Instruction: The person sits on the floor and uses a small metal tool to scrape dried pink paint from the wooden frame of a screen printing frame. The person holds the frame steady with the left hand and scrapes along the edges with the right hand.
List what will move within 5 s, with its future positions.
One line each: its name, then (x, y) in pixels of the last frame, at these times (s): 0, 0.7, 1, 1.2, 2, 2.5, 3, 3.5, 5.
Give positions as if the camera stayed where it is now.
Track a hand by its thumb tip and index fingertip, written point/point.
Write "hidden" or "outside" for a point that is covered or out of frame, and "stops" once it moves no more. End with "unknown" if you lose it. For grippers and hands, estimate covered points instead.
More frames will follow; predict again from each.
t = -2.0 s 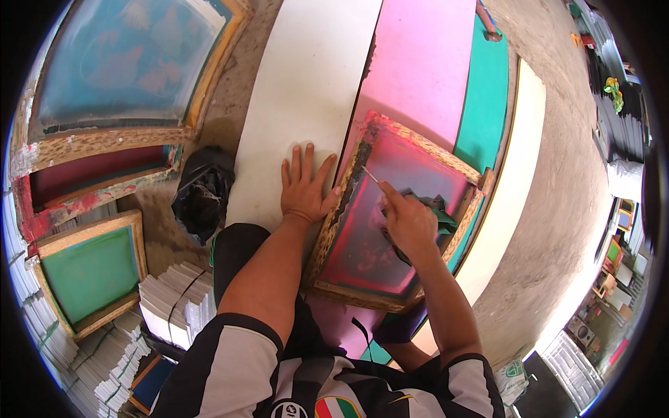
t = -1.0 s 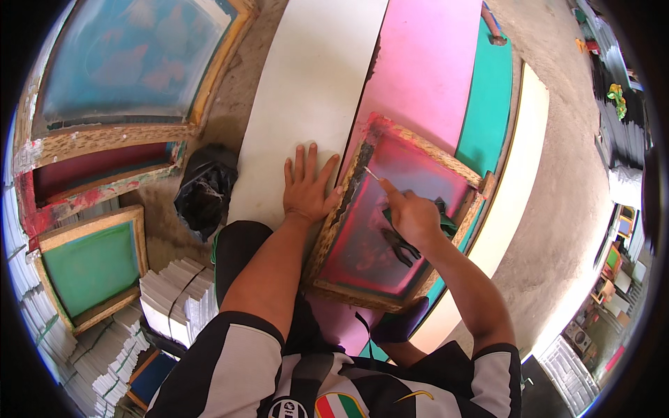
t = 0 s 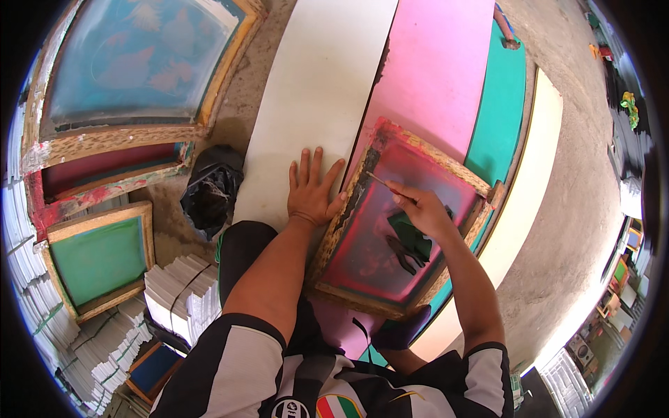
right hand: (395, 198)/(389, 179) (397, 206)/(392, 189) (396, 207)/(392, 190) (396, 209)/(392, 191) (395, 210)/(392, 190) (389, 216)/(386, 189) (391, 211)/(389, 192) (385, 199)/(379, 182) (390, 211)/(383, 191)

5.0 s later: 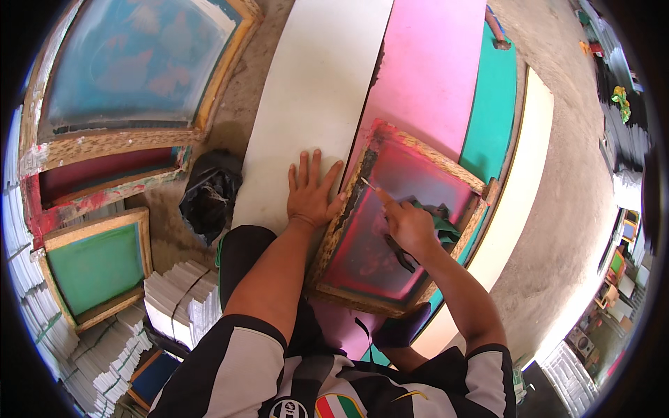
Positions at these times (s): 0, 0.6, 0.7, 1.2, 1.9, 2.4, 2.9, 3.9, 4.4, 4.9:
right hand: (389, 211)/(381, 192) (382, 207)/(377, 188) (383, 204)/(376, 185) (383, 202)/(377, 186) (390, 210)/(385, 193) (387, 218)/(382, 195) (385, 212)/(379, 194) (384, 200)/(392, 194) (381, 198)/(395, 202) (381, 193)/(386, 203)

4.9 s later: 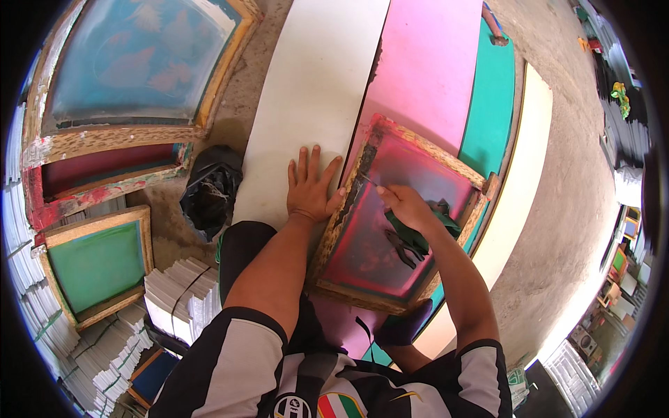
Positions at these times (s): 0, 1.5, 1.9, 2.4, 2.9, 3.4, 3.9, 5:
small red-handled screwdriver: (374, 185) (375, 194) (374, 194) (371, 190) (376, 200) (373, 200) (371, 197) (361, 187)
right hand: (381, 189)/(386, 199) (382, 202)/(385, 210) (381, 201)/(384, 209) (379, 196)/(387, 209) (381, 210)/(384, 215) (380, 212)/(386, 214) (377, 208)/(385, 214) (368, 195)/(372, 202)

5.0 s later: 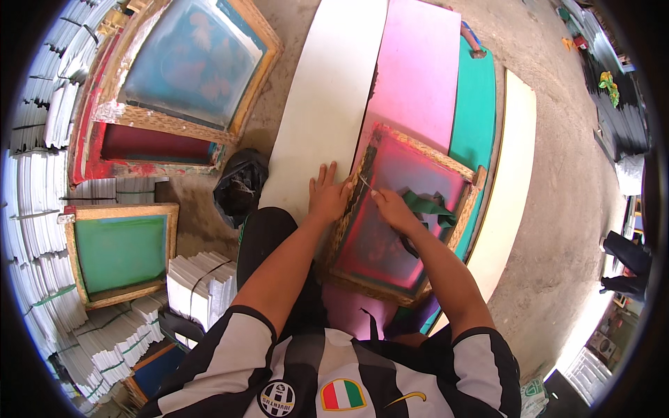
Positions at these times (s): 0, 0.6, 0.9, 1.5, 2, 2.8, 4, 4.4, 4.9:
left hand: (352, 186)/(350, 175) (353, 218)/(341, 201) (355, 217)/(343, 202) stops
right hand: (375, 193)/(379, 201) (386, 204)/(383, 189) (384, 203)/(381, 187) (381, 203)/(377, 189) (382, 204)/(377, 187) (384, 198)/(377, 184) (385, 192)/(377, 185) (385, 201)/(379, 187) (381, 207)/(376, 190)

